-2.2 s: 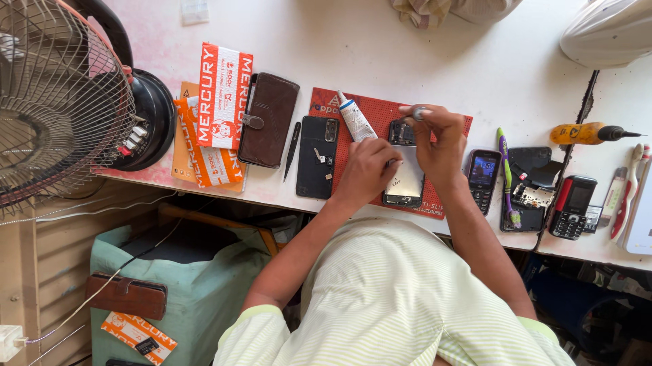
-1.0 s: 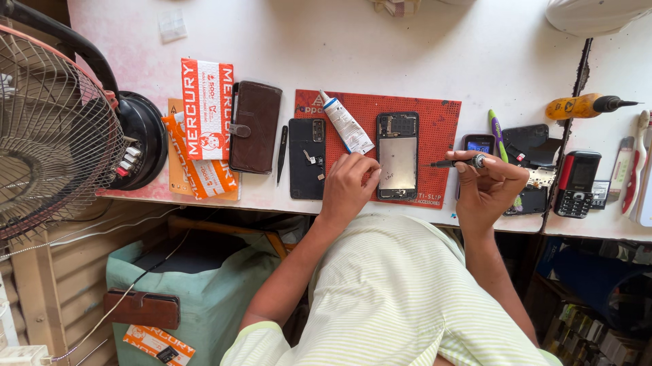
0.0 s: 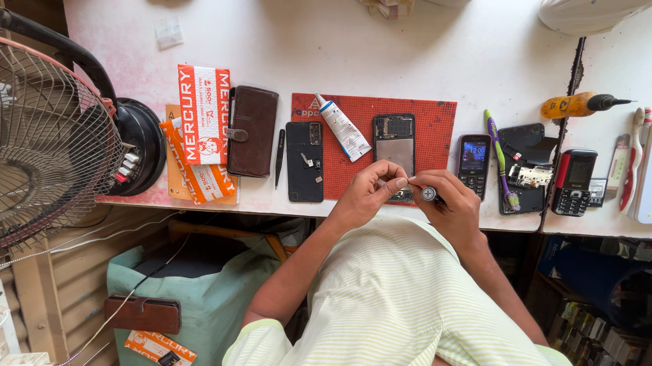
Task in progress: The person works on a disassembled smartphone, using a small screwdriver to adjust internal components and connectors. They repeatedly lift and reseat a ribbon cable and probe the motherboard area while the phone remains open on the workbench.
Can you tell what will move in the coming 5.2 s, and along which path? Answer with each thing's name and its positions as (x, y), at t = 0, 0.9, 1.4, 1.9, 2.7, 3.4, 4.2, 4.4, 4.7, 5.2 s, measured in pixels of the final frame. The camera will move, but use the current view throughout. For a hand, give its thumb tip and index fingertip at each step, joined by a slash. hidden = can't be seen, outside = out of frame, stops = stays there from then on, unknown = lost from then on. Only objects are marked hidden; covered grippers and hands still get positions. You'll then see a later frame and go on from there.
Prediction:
small black precision screwdriver with silver cap: (433, 196) (422, 189) (420, 180) (437, 179) (445, 192) (438, 198) (463, 186) (477, 176) (490, 170) (476, 179)
left hand: (404, 182)/(406, 183) (399, 170)/(406, 174) (404, 167)/(408, 171) (406, 171)/(415, 168) (409, 179)/(413, 179) (410, 188)/(410, 189) (398, 186)/(403, 190) (395, 185)/(402, 190) (390, 181)/(396, 189) (390, 176)/(395, 181)
right hand: (413, 187)/(416, 178) (406, 181)/(414, 173) (406, 178)/(419, 167) (421, 168)/(427, 165) (416, 184)/(425, 179) (417, 196)/(425, 184) (450, 178)/(457, 176) (469, 175)/(465, 176) (465, 161)/(469, 169) (479, 178)/(514, 152)

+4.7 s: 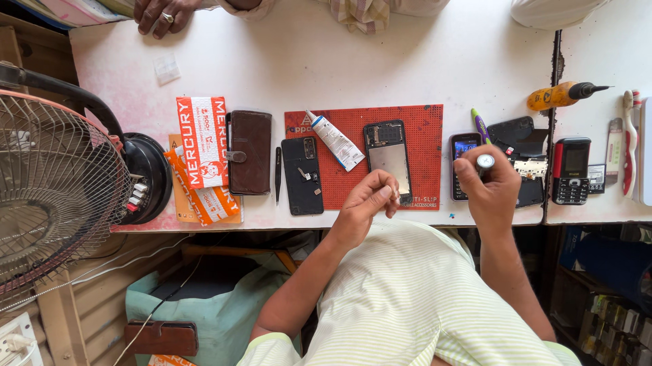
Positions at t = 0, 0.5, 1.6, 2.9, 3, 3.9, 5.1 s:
small black precision screwdriver with silver cap: (484, 167) (470, 177) (458, 190) (432, 136) (427, 135) (422, 139) (419, 138)
left hand: (386, 187)/(392, 194) (386, 182)/(391, 187) (392, 184)/(399, 189) (393, 140)/(405, 136) (388, 144)/(405, 137) (388, 144)/(403, 135) (374, 167)/(370, 164)
right hand: (458, 160)/(463, 167) (473, 176)/(504, 147) (461, 185)/(497, 186) (431, 141)/(453, 131) (429, 140)/(445, 129) (417, 142)/(439, 137) (414, 146)/(431, 140)

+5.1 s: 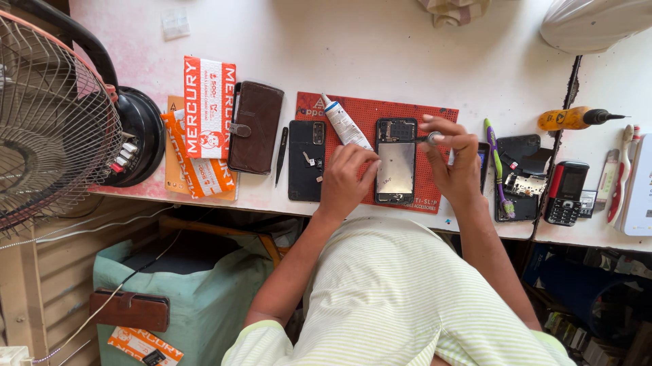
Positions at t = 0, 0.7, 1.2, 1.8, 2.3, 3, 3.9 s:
small black precision screwdriver with silver cap: (430, 139) (430, 144) (434, 141) (445, 150) (421, 172) (408, 169) (423, 146)
left hand: (379, 162)/(375, 159) (386, 163)/(384, 158) (392, 159)/(390, 157) (389, 160)/(387, 158) (392, 166)/(389, 160) (392, 169)/(386, 165) (368, 172)/(364, 167)
right hand: (422, 147)/(441, 143) (432, 144)/(445, 142) (433, 144)/(453, 142) (446, 154)/(472, 153) (402, 173)/(415, 151) (398, 174)/(410, 154) (409, 163)/(425, 130)

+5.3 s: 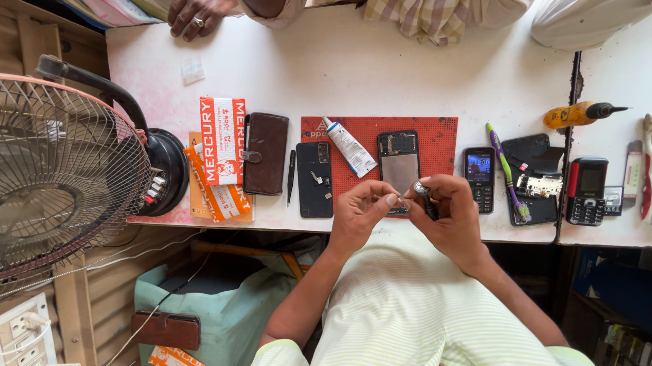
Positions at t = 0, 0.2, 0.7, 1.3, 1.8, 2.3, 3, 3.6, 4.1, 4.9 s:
small black precision screwdriver with silver cap: (426, 198) (423, 201) (421, 202) (428, 206) (425, 204) (428, 199) (475, 178) (487, 230) (486, 220) (466, 161)
left hand: (392, 198)/(395, 194) (395, 200)/(398, 197) (398, 205)/(397, 197) (402, 206)/(400, 201) (403, 211)/(402, 205) (409, 205)/(404, 202) (400, 210)/(400, 208) (401, 213)/(401, 209) (405, 214)/(405, 212) (409, 170)/(405, 166)
right hand: (407, 204)/(427, 181) (407, 204)/(426, 183) (407, 208)/(420, 184) (410, 213)/(424, 188) (413, 208)/(426, 184) (410, 201)/(433, 185) (459, 183)/(482, 166) (501, 226)/(549, 225) (499, 222)/(548, 219) (466, 159)/(508, 158)

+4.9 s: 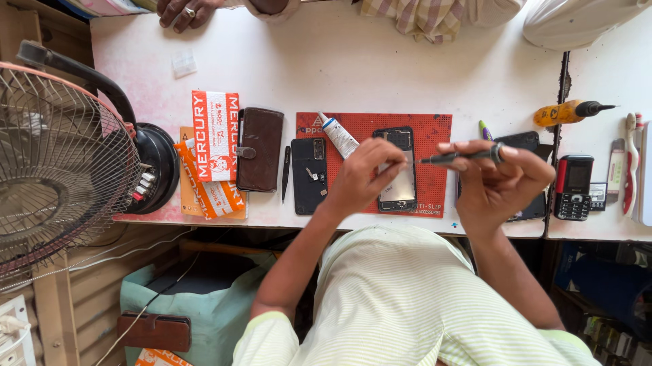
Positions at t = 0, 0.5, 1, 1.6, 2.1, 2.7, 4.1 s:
small black precision screwdriver with silver cap: (461, 157) (429, 118) (424, 122) (422, 123) (419, 123) (420, 128) (425, 188)
left hand: (405, 166)/(401, 162) (392, 130)/(404, 123) (391, 130)/(404, 126) (384, 127)/(393, 116) (354, 163)/(355, 158) (384, 185)/(380, 182) (396, 195)/(384, 199)
right hand: (462, 155)/(503, 153) (427, 122)/(445, 111) (423, 127)/(438, 117) (422, 128)/(432, 119) (417, 128)/(431, 123) (417, 126)/(432, 122) (410, 194)/(419, 167)

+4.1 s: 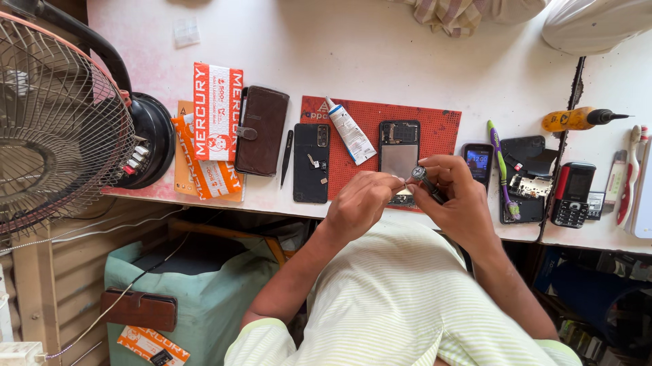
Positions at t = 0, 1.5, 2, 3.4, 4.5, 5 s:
small black precision screwdriver with silver cap: (428, 184) (438, 175) (488, 175) (457, 185) (428, 117) (419, 121)
left hand: (398, 189)/(386, 192) (388, 196)/(366, 188) (387, 191)/(366, 184) (394, 185)/(374, 180) (385, 123)/(393, 113) (379, 126)/(394, 116)
right hand: (412, 189)/(424, 163) (431, 187)/(442, 161) (457, 181)/(475, 153) (451, 184)/(497, 183) (426, 124)/(446, 113) (417, 126)/(430, 116)

